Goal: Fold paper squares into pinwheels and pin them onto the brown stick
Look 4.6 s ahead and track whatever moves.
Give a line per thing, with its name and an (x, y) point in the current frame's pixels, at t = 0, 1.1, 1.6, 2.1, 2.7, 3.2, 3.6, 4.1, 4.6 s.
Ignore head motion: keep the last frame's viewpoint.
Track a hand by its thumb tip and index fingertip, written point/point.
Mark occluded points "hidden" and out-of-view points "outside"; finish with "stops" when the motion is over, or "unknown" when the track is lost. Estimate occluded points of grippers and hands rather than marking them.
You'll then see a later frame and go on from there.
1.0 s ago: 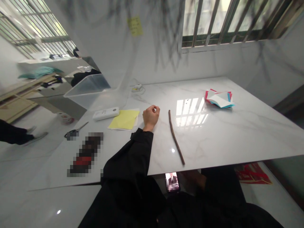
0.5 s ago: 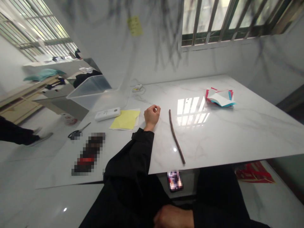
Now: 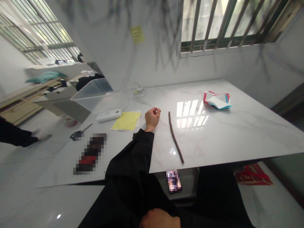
white paper square: (218, 101) (216, 99) (160, 109) (165, 107) (168, 102) (162, 106) (163, 107) (167, 110) (170, 109)
left hand: (159, 109)/(160, 113) (156, 111)/(158, 115) (163, 111)/(162, 108) (165, 113)/(164, 112) (166, 114)/(160, 105) (159, 110)/(154, 108) (160, 112)/(154, 107) (164, 115)/(161, 108) (164, 112)/(162, 110)
right hand: outside (214, 98)/(214, 102) (166, 119)/(162, 119) (172, 114)/(174, 103) (173, 110)/(177, 112) (173, 111)/(170, 112) (172, 110)/(171, 115) (172, 111)/(173, 114) (170, 114)/(171, 117)

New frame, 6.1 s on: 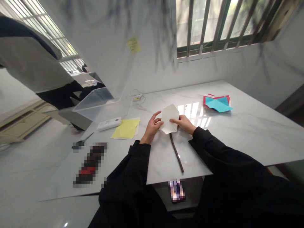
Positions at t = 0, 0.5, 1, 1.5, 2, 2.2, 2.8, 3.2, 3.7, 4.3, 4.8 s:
white paper square: (169, 118) (174, 112) (170, 116) (168, 117) (167, 118) (167, 118) (168, 118) (168, 118) (168, 124) (168, 123) (165, 123)
left hand: (164, 123)/(161, 112) (167, 127)/(166, 113) (168, 122)/(166, 123) (168, 123)/(160, 112) (167, 122)/(163, 116) (164, 119)/(164, 118) (166, 120)/(165, 120) (167, 121)/(166, 120) (166, 121)/(164, 116) (168, 123)/(161, 111) (166, 121)/(163, 115)
right hand: (169, 120)/(170, 121) (174, 114)/(174, 114) (170, 119)/(170, 120) (169, 121)/(168, 122) (167, 123)/(168, 125) (167, 123)/(169, 126) (168, 123)/(167, 123) (168, 122)/(168, 123) (168, 125)/(169, 126) stops

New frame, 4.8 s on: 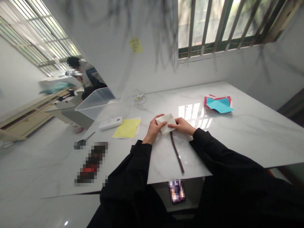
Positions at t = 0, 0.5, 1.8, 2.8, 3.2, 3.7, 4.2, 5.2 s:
white paper square: (166, 124) (166, 123) (166, 126) (168, 116) (166, 115) (167, 117) (164, 116) (167, 123)
left hand: (167, 122)/(164, 115) (155, 113)/(164, 116) (164, 121)/(164, 117) (170, 124)/(168, 120) (167, 123)/(163, 118) (164, 122)/(162, 118) (162, 119)/(158, 116) (166, 121)/(163, 117)
right hand: (168, 126)/(170, 128) (168, 126)/(170, 128) (168, 128)/(170, 130) (169, 121)/(171, 124) (174, 114)/(175, 119) (173, 116)/(175, 117) (174, 112)/(173, 117) (168, 122)/(167, 123)

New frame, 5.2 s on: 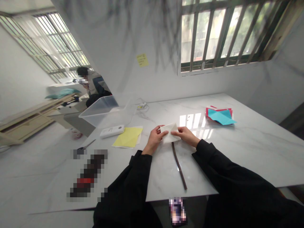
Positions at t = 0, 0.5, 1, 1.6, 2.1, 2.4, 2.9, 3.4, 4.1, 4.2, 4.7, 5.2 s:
white paper square: (170, 133) (170, 133) (168, 139) (167, 137) (169, 135) (171, 131) (168, 131) (171, 134) (172, 130) (171, 130) (172, 131) (172, 133)
left hand: (169, 131)/(165, 127) (168, 129)/(167, 129) (166, 130)/(164, 131) (163, 129)/(160, 127) (162, 127)/(161, 127) (168, 133)/(162, 120) (168, 131)/(161, 124) (170, 134)/(165, 126) (171, 132)/(169, 129) (170, 132)/(169, 129) (171, 131)/(169, 128) (165, 126)/(164, 130)
right hand: (171, 133)/(169, 133) (171, 133)/(169, 133) (170, 135)/(169, 135) (171, 133)/(169, 130) (173, 131)/(174, 130) (175, 127)/(176, 126) (174, 128)/(174, 128) (176, 123)/(173, 130) (174, 129)/(172, 129) (173, 130)/(171, 129) (172, 132)/(171, 133) (171, 134)/(171, 134)

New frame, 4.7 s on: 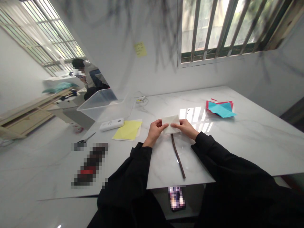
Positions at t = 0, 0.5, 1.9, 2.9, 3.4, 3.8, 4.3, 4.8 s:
left hand: (170, 124)/(168, 121) (164, 119)/(163, 123) (170, 125)/(169, 124) (170, 125)/(169, 124) (170, 125)/(168, 124) (170, 126)/(169, 124) (167, 122)/(165, 124) (167, 123)/(164, 126)

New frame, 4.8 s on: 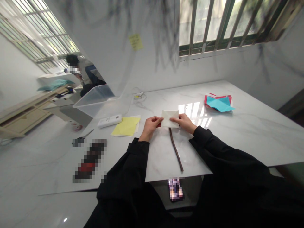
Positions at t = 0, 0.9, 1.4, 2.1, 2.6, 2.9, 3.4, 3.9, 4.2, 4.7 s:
left hand: (164, 118)/(161, 122) (164, 117)/(161, 120) (163, 116)/(158, 120) (169, 122)/(168, 122) (167, 121)/(166, 122) (167, 121)/(166, 122) stops
right hand: (169, 119)/(169, 119) (168, 123)/(168, 124) (168, 124)/(167, 125) (168, 123)/(168, 124) (168, 121)/(169, 124) (169, 121)/(168, 123) (179, 111)/(179, 113) (186, 108)/(187, 107) (186, 108)/(187, 108) (186, 105)/(187, 105)

